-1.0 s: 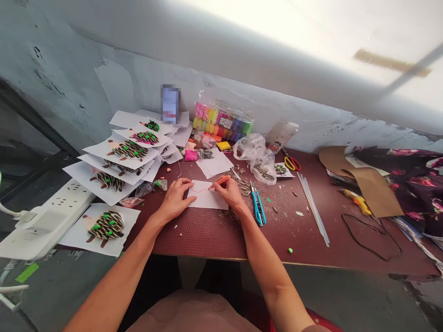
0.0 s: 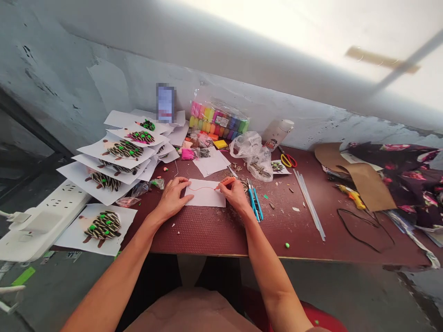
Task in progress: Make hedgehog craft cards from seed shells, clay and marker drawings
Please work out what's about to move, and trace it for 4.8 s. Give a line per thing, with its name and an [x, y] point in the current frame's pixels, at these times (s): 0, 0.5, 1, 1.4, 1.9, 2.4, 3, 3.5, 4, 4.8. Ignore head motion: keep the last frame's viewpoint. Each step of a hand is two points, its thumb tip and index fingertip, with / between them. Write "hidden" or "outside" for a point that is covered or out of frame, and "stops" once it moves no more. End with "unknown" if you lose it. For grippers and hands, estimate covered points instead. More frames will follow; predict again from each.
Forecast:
orange marker: [224, 184] [227, 186] [228, 187] [228, 188] [229, 188] [230, 188] [232, 187] [212, 186] [201, 188] [200, 187]
left hand: [191, 194]/[193, 185] [191, 194]/[192, 185] [191, 194]/[192, 185] [191, 194]/[193, 184] [190, 194]/[192, 184] [190, 194]/[192, 184] [192, 193]/[195, 185] [183, 185]/[193, 179] [185, 185]/[193, 183] [185, 188]/[194, 183]
right hand: [219, 186]/[216, 190] [222, 188]/[220, 193] [223, 189]/[221, 194] [224, 191]/[221, 195] [224, 191]/[221, 196] [224, 192]/[221, 196] [228, 188]/[228, 191] [207, 185]/[206, 190] [194, 187]/[193, 190] [193, 186]/[192, 190]

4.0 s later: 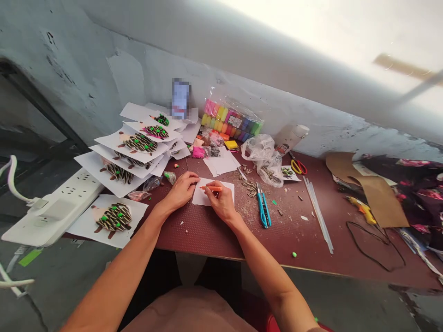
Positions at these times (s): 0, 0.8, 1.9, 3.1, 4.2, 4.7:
orange marker: [211, 188] [210, 188] [209, 188] [213, 196] [224, 200] [233, 199]
right hand: [205, 187]/[203, 190] [203, 186]/[201, 189] [202, 187]/[201, 190] [207, 194]/[206, 198] [220, 199]/[216, 205] [228, 199]/[225, 204]

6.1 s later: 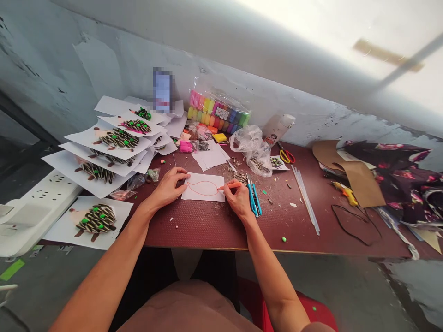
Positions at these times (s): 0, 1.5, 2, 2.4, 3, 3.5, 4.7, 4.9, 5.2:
orange marker: [229, 186] [229, 186] [229, 188] [233, 187] [230, 167] [224, 170] [213, 179] stops
white paper card with orange hedgehog outline: [204, 187] [204, 187] [204, 187] [204, 187] [205, 187] [205, 182] [204, 178] stops
left hand: [185, 184]/[191, 178] [185, 184]/[192, 178] [185, 184]/[191, 178] [182, 180]/[191, 175] [189, 174]/[191, 175] [190, 172]/[190, 174] [188, 185]/[195, 172] stops
right hand: [225, 185]/[223, 191] [224, 185]/[223, 191] [225, 187]/[225, 193] [227, 187]/[229, 191] [223, 168]/[221, 171] [219, 169]/[216, 173] [209, 178]/[208, 185] [207, 179]/[207, 186] [206, 180]/[204, 186]

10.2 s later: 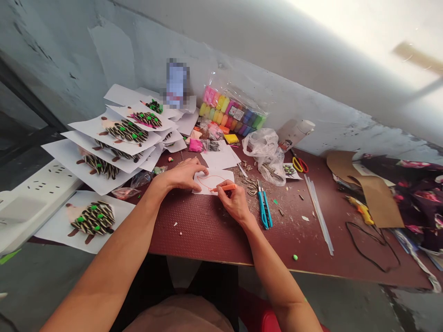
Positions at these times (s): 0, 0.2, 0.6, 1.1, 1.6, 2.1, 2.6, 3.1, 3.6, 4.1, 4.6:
orange marker: [224, 188] [226, 188] [234, 187] stops
right hand: [218, 187]/[213, 192] [219, 186]/[214, 191] [228, 185]/[226, 192] [225, 185]/[223, 192] [226, 186]/[226, 194] [226, 186]/[227, 194] [226, 186]/[226, 194] [227, 186]/[227, 194] [227, 187]/[229, 195] [228, 185]/[227, 193] [227, 184]/[225, 191]

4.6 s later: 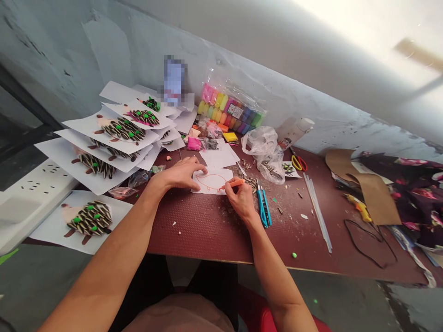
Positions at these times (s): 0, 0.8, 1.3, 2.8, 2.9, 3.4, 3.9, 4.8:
orange marker: [232, 184] [223, 187] [221, 188] [223, 187] [223, 187] [244, 180] [242, 181] [239, 182]
left hand: [197, 188]/[205, 175] [196, 188]/[205, 175] [197, 188]/[206, 175] [196, 188]/[205, 176] [196, 188]/[205, 175] [198, 178]/[205, 171] [200, 169]/[204, 168] [203, 171]/[205, 169]
right hand: [226, 183]/[224, 190] [217, 185]/[214, 191] [215, 186]/[210, 191] [217, 185]/[213, 191] [217, 185]/[213, 192] [239, 177]/[236, 184] unknown

